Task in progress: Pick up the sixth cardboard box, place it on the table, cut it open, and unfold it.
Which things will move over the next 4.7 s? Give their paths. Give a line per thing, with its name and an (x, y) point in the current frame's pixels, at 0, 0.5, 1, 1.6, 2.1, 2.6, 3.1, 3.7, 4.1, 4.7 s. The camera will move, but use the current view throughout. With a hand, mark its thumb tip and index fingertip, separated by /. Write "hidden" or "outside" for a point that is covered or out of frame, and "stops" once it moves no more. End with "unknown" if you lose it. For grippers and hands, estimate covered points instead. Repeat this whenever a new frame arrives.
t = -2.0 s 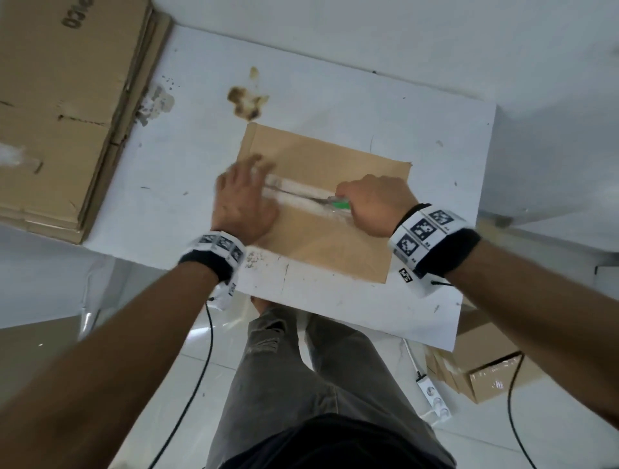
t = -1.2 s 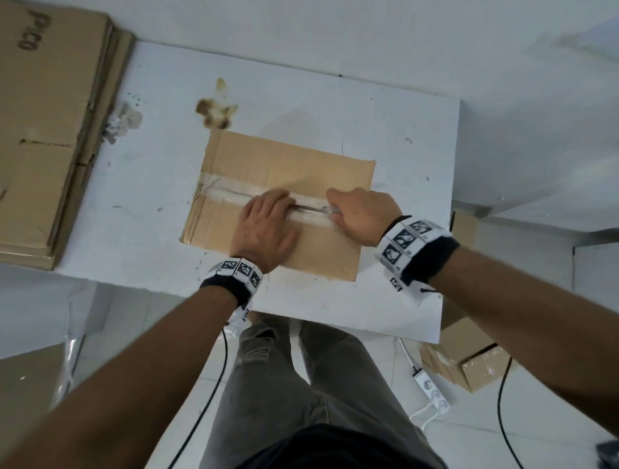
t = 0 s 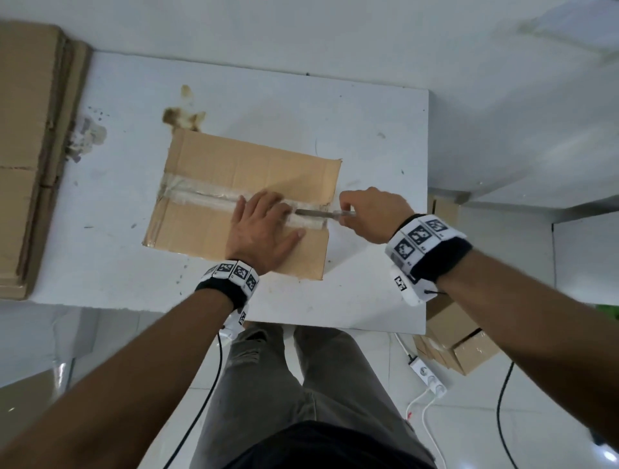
taped cardboard box with green-edged flaps: (245, 204) (247, 203) (248, 205) (247, 204) (252, 204) (254, 209) (236, 201) (233, 200) (224, 161) (202, 146)
green and yellow utility knife: (334, 214) (342, 202) (264, 201) (291, 208) (338, 215) (349, 231) (352, 231) (331, 238) (340, 184) (279, 143)
left hand: (300, 230)/(287, 211) (288, 221)/(273, 199) (260, 223)/(228, 179) (259, 223)/(229, 181) (293, 231)/(278, 211) (306, 217)/(274, 221) (300, 227)/(292, 215) (285, 208)/(283, 215) (241, 142)/(244, 155) (186, 106)/(202, 113)
right hand: (341, 212)/(352, 215) (343, 200)/(354, 202) (276, 201)/(279, 199) (302, 203)/(305, 204) (342, 214)/(352, 215) (352, 227)/(350, 226) (352, 229)/(349, 226) (331, 234)/(331, 235) (342, 184)/(344, 180) (272, 152)/(283, 141)

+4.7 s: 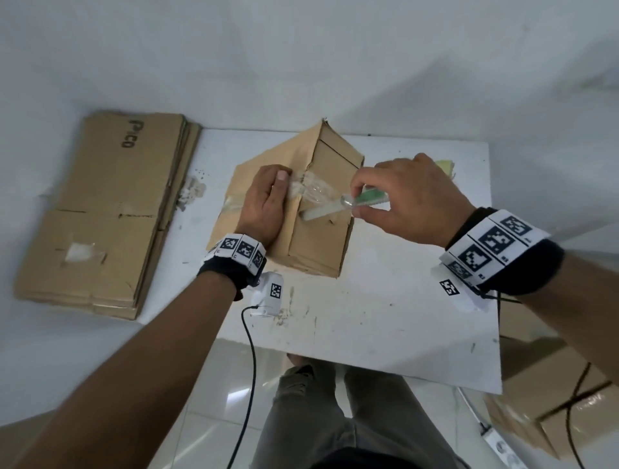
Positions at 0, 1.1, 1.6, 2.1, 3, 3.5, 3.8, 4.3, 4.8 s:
taped cardboard box with green-edged flaps: (288, 201) (298, 219) (298, 221) (300, 220) (300, 220) (297, 221) (297, 222) (295, 221) (290, 225)
green and yellow utility knife: (356, 201) (401, 277) (376, 276) (371, 255) (392, 254) (384, 253) (377, 244) (396, 252) (322, 178)
left hand: (280, 172)/(290, 176) (341, 226)/(334, 232) (334, 234)/(326, 236) (339, 230)/(331, 233) (346, 240)/(329, 208) (335, 231)/(325, 206) (335, 230)/(326, 205) (330, 230)/(327, 207) (280, 260)/(242, 264)
right hand: (351, 208)/(359, 199) (407, 284)/(399, 281) (377, 284)/(377, 272) (368, 259)/(373, 253) (390, 244)/(388, 251) (383, 248)/(377, 248) (373, 237)/(372, 238) (392, 250)/(393, 249) (324, 187)/(335, 186)

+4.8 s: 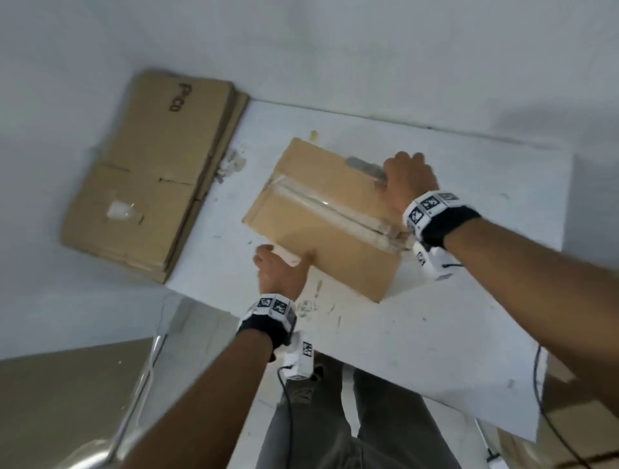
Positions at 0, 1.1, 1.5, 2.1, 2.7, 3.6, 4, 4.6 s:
taped cardboard box with green-edged flaps: (331, 218) (333, 245) (334, 246) (332, 245) (334, 247) (309, 231) (301, 228) (301, 228)
green and yellow utility knife: (374, 171) (368, 234) (356, 239) (350, 242) (354, 228) (408, 214) (407, 251) (403, 248)
left hand: (314, 252)/(274, 250) (323, 258)/(302, 205) (327, 261)/(304, 207) (323, 260)/(302, 209) (317, 266)/(301, 207) (298, 239)/(308, 202) (323, 226)/(318, 207) (330, 230)/(317, 211)
right hand: (375, 182)/(387, 183) (370, 237)/(379, 228) (357, 239)/(363, 232) (353, 240)/(361, 236) (353, 230)/(366, 228) (408, 208)/(409, 220) (411, 235)/(399, 250) (398, 236)/(393, 250)

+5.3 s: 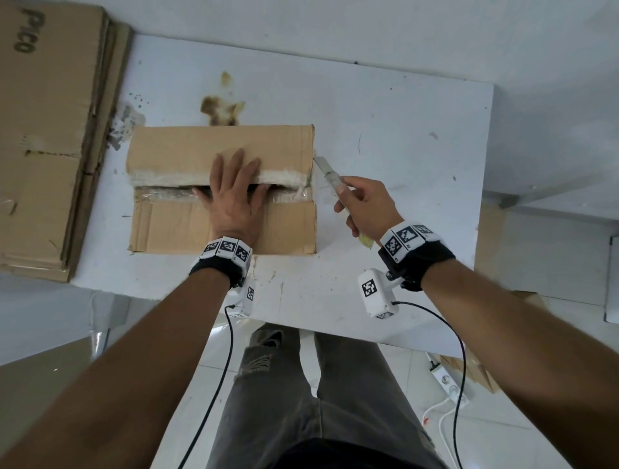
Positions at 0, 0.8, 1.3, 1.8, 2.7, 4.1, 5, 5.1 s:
taped cardboard box with green-edged flaps: (222, 190) (235, 187) (220, 167) (230, 185) (236, 208) (242, 183) (254, 139) (243, 129)
green and yellow utility knife: (340, 191) (343, 172) (291, 127) (331, 167) (372, 229) (378, 197) (376, 224) (376, 227)
left hand: (264, 183)/(256, 162) (280, 173)/(276, 146) (212, 148)/(207, 116) (259, 167)/(255, 135) (301, 220)/(287, 219) (326, 221)/(284, 183) (264, 185)/(229, 181) (265, 142)/(239, 140)
right hand: (342, 183)/(332, 180) (341, 168)/(335, 168) (293, 134)/(285, 125) (330, 158)/(329, 170) (373, 220)/(370, 223) (377, 210)/(375, 192) (318, 205)/(345, 185) (299, 167)/(322, 157)

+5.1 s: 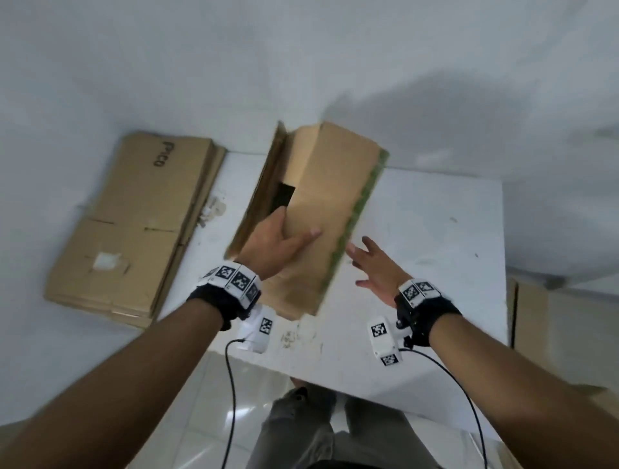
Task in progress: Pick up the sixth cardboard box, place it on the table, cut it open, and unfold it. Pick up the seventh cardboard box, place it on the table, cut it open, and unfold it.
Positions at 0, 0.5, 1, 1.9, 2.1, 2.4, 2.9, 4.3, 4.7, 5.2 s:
taped cardboard box with green-edged flaps: (305, 218) (281, 218) (228, 223) (260, 225) (296, 245) (305, 250) (282, 249) (117, 212) (117, 218) (149, 227)
green and yellow utility knife: (409, 292) (412, 305) stops
left hand: (319, 226)/(300, 225) (255, 219)/(241, 235) (250, 261)/(220, 224) (202, 223)/(216, 231) (223, 256)/(216, 254) (289, 282)/(255, 275) (238, 284)/(228, 265) (118, 265)/(96, 242) (118, 263)/(94, 242) (228, 338)/(217, 336)
right hand: (342, 243)/(358, 236) (297, 187)/(322, 177) (235, 231)/(245, 204) (302, 225)/(314, 242) (331, 245)/(367, 220) (351, 253)/(374, 225) (329, 233)/(347, 233) (136, 210)/(158, 183) (142, 212)/(159, 192) (315, 383)/(325, 387)

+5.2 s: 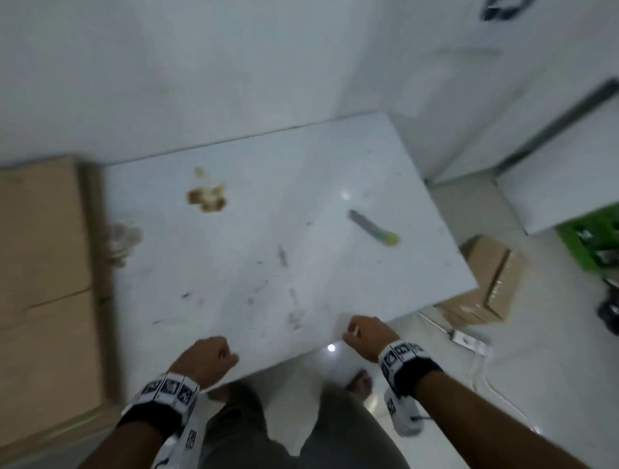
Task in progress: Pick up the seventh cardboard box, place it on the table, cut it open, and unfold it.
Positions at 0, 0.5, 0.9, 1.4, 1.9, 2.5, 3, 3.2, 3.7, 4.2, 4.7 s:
green and yellow utility knife: (374, 228) (374, 228) (374, 228) (374, 228) (374, 228) (374, 228) (368, 226) (369, 212) (350, 208) (315, 235) (309, 239)
taped brown cardboard box: hidden (417, 224) (417, 224) (417, 224) (459, 204) (492, 67) (244, 208) (253, 215) (314, 231) stops
left hand: (237, 356)/(225, 362) (381, 363)/(368, 366) (501, 267)/(486, 273) (441, 236)/(418, 241) (483, 208)/(447, 199) (528, 133)/(486, 82) (260, 269)/(226, 283) (252, 265)/(247, 274) (317, 277)/(267, 288) (319, 263)/(267, 248) (318, 256)/(267, 249)
right hand: (343, 337)/(351, 336) (531, 394)/(538, 400) (522, 289)/(523, 293) (460, 243)/(463, 240) (492, 196)/(490, 190) outside (377, 240)/(378, 222) (379, 223)/(376, 212) (361, 210)/(366, 218) (323, 231)/(318, 233) (315, 233)/(302, 238)

